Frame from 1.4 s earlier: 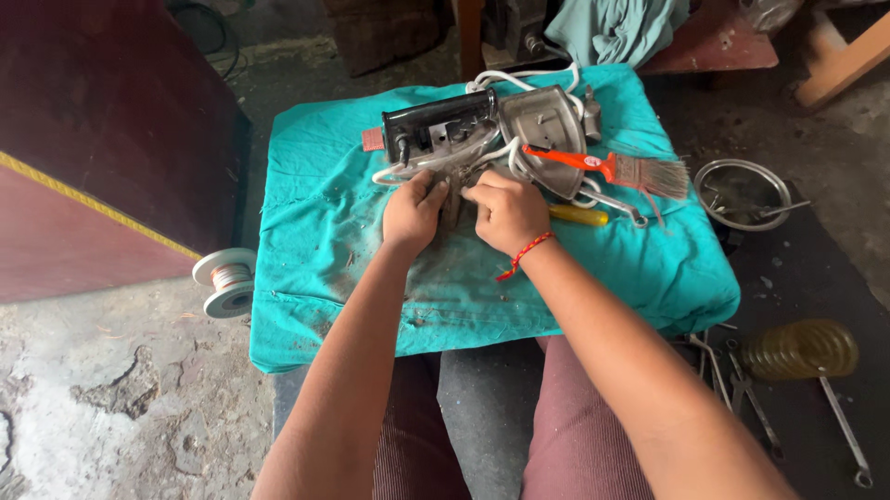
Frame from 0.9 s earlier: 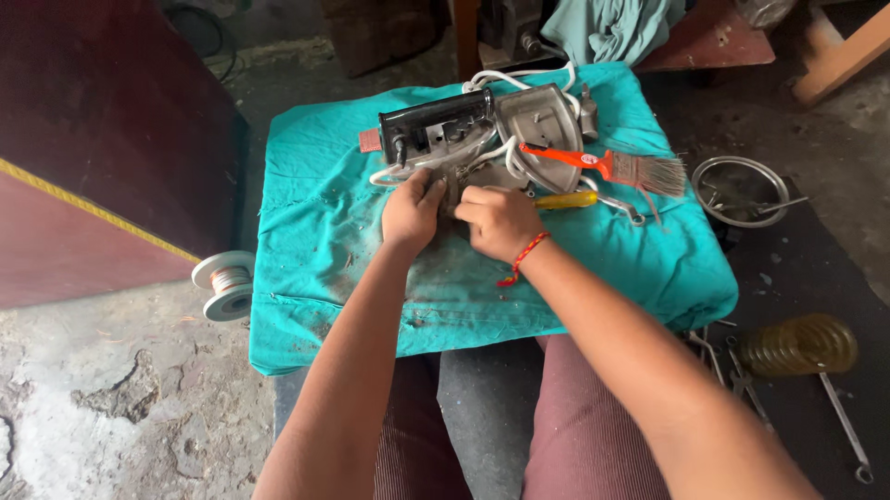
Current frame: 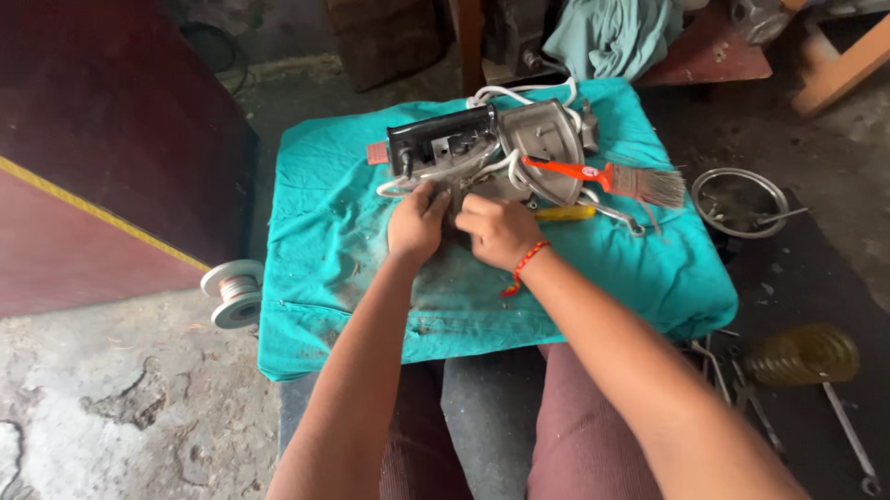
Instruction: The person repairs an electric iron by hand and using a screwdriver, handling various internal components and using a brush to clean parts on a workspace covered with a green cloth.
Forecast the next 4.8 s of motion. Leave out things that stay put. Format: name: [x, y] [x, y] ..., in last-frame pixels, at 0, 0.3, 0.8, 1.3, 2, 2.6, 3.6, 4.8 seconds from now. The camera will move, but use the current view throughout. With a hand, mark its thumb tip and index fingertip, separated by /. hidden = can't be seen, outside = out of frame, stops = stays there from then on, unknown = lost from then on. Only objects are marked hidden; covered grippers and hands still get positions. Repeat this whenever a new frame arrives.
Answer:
right hand: [473, 226]/[460, 227] [472, 231]/[462, 233] [477, 222]/[464, 223] [483, 226]/[473, 226] [479, 228]/[472, 227] [478, 230]/[470, 228] [476, 222]/[466, 224] [480, 204]/[468, 201]

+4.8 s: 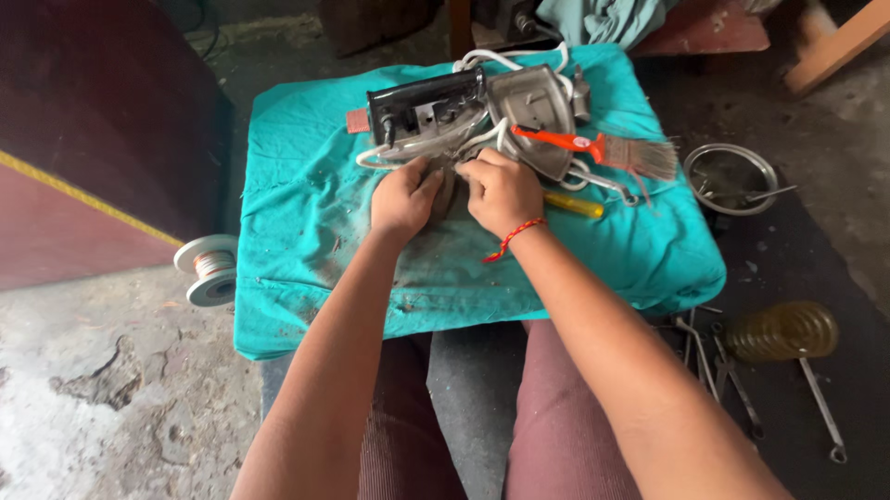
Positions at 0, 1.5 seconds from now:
grey metal iron pressure plate: [441, 185] [422, 166]
left hand: [440, 175]/[433, 178] [407, 180]/[413, 157]

